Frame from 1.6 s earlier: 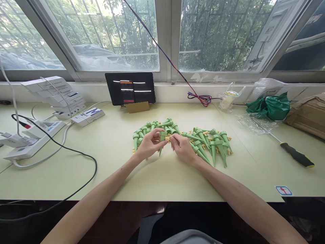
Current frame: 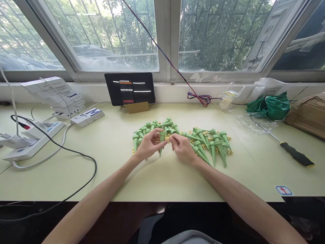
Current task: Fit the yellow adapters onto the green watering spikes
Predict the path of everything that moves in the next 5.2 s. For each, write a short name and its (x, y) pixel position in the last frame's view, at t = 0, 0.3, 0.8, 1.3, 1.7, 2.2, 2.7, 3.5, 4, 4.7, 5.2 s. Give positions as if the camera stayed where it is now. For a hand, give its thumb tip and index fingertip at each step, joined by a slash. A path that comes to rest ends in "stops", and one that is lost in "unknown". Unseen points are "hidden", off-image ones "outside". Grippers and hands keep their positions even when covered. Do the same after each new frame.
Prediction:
green watering spike: (162, 142) (162, 142) (162, 142) (162, 142) (162, 145) (161, 145) (160, 141) (166, 144) (166, 136) (197, 127) (200, 129)
left hand: (168, 142)/(165, 133) (168, 142)/(166, 134) (168, 143)/(166, 134) (168, 141)/(166, 133) (165, 137)/(167, 134) (166, 137)/(170, 137) (163, 134)/(162, 133) (164, 136)/(164, 139) (159, 132)/(161, 137) (161, 136)/(157, 146) (164, 138)/(161, 145)
right hand: (170, 138)/(171, 145) (170, 137)/(172, 146) (170, 137)/(172, 146) (169, 136)/(172, 146) (168, 138)/(172, 147) (167, 139)/(169, 149) (168, 136)/(169, 136) (164, 145)/(165, 136) (168, 142)/(167, 134) (199, 129)/(196, 122) (200, 129)/(199, 122)

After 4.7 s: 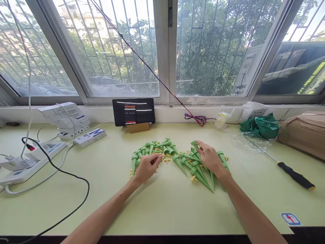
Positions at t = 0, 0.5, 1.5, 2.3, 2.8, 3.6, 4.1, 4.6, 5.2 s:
green watering spike: (197, 147) (200, 149) (199, 154) (199, 158) stops
green watering spike: hidden hidden hidden hidden (152, 151) (152, 150) (144, 156) (152, 152) (150, 153)
left hand: (162, 156)/(158, 167) (165, 159)/(162, 166) (164, 159)/(161, 167) (157, 150)/(154, 159) (152, 147)/(151, 156) (150, 146)/(150, 154) (142, 142)/(144, 147) (150, 143)/(155, 145) (149, 142)/(151, 144)
right hand: (199, 149)/(196, 142) (200, 148)/(198, 141) (198, 156)/(197, 147) (166, 165)/(166, 166) (153, 171)/(155, 172) (156, 170)/(156, 171) (158, 163)/(157, 166) (158, 160)/(159, 164) (159, 166)/(159, 167)

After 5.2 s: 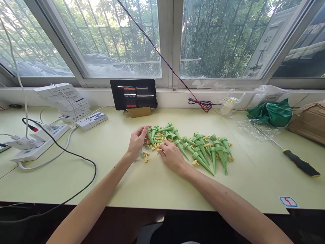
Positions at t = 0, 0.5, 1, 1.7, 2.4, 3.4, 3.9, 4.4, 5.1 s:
green watering spike: (150, 138) (151, 137) (153, 140) (156, 146) (157, 147) (158, 144) stops
yellow adapter valve: (158, 150) (159, 150) (164, 145) (162, 144) (161, 144) (163, 142) stops
left hand: (149, 126)/(152, 129) (150, 127)/(154, 128) (154, 131)/(157, 131) (161, 138)/(161, 137) (161, 138)/(162, 137) (159, 139)/(163, 133) (159, 136)/(161, 133) (160, 137)/(162, 135) (161, 138)/(163, 136)
right hand: (160, 150)/(159, 151) (162, 151)/(161, 153) (167, 146)/(166, 150) (165, 148)/(158, 147) (163, 147)/(159, 152) (165, 144)/(162, 144) (167, 141)/(161, 141) (166, 142)/(162, 142) (168, 140)/(165, 140)

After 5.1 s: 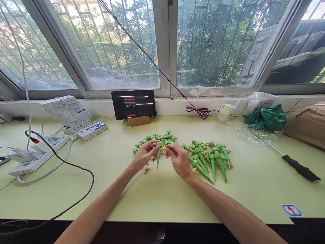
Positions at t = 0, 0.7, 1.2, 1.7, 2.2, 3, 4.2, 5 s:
right hand: (167, 149)/(165, 149) (166, 149)/(166, 153) (166, 150)/(165, 154) (166, 150)/(165, 154) (165, 149)/(165, 155) (166, 150)/(167, 157) (168, 151)/(170, 159) (168, 151)/(170, 159)

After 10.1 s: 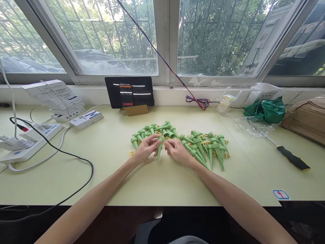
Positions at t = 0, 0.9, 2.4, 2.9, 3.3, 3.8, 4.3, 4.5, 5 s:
green watering spike: (160, 147) (160, 147) (158, 147) (157, 150) (161, 149) (164, 158) (162, 160) stops
yellow adapter valve: (165, 144) (164, 143) (163, 143) (162, 146) (165, 145) (169, 155) (166, 155) stops
left hand: (162, 141)/(163, 138) (162, 140)/(163, 138) (163, 139)/(164, 138) (164, 140)/(164, 148) (165, 140)/(165, 141) (168, 150)/(164, 153) (164, 149)/(162, 150) (156, 138)/(154, 140) (156, 143)/(155, 146)
right hand: (164, 142)/(167, 150) (165, 142)/(167, 150) (163, 142)/(167, 151) (163, 140)/(166, 151) (166, 137)/(169, 150) (174, 131)/(174, 144) (173, 133)/(174, 144) (171, 137)/(171, 142) (170, 140)/(169, 143)

